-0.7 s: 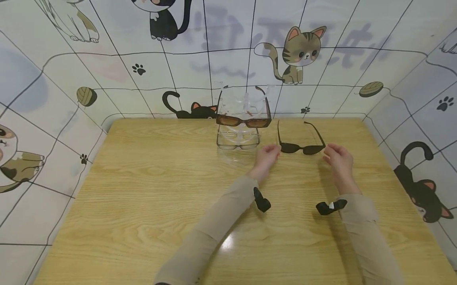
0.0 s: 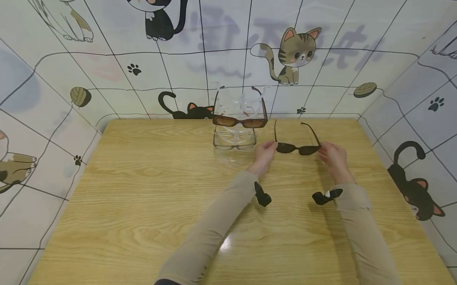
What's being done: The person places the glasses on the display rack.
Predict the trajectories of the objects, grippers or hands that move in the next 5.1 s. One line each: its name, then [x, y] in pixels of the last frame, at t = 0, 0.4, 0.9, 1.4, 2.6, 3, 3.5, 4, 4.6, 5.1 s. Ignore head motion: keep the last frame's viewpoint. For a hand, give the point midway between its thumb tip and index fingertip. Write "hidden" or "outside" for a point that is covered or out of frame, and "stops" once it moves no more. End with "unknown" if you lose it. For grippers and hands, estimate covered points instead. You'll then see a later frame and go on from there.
black sunglasses: [297, 148] [298, 152] [299, 154] [303, 156] [319, 151] [317, 142] [304, 131] [283, 119] [258, 109] [246, 103]
left hand: [279, 142] [280, 145] [280, 146] [283, 147] [294, 139] [289, 132] [273, 120] [251, 109] [227, 98] [216, 93]
right hand: [325, 142] [325, 146] [327, 149] [331, 150] [355, 141] [355, 131] [343, 117] [322, 103] [294, 95] [280, 91]

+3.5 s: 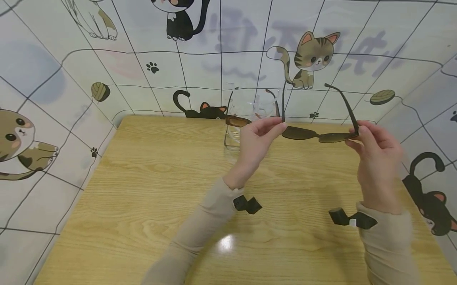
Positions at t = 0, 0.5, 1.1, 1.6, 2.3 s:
black sunglasses: [318, 135] [298, 122] [273, 111] [260, 105] [257, 106]
left hand: [287, 123] [266, 111] [242, 99] [232, 94] [231, 94]
right hand: [360, 123] [338, 108] [310, 99] [296, 94] [290, 96]

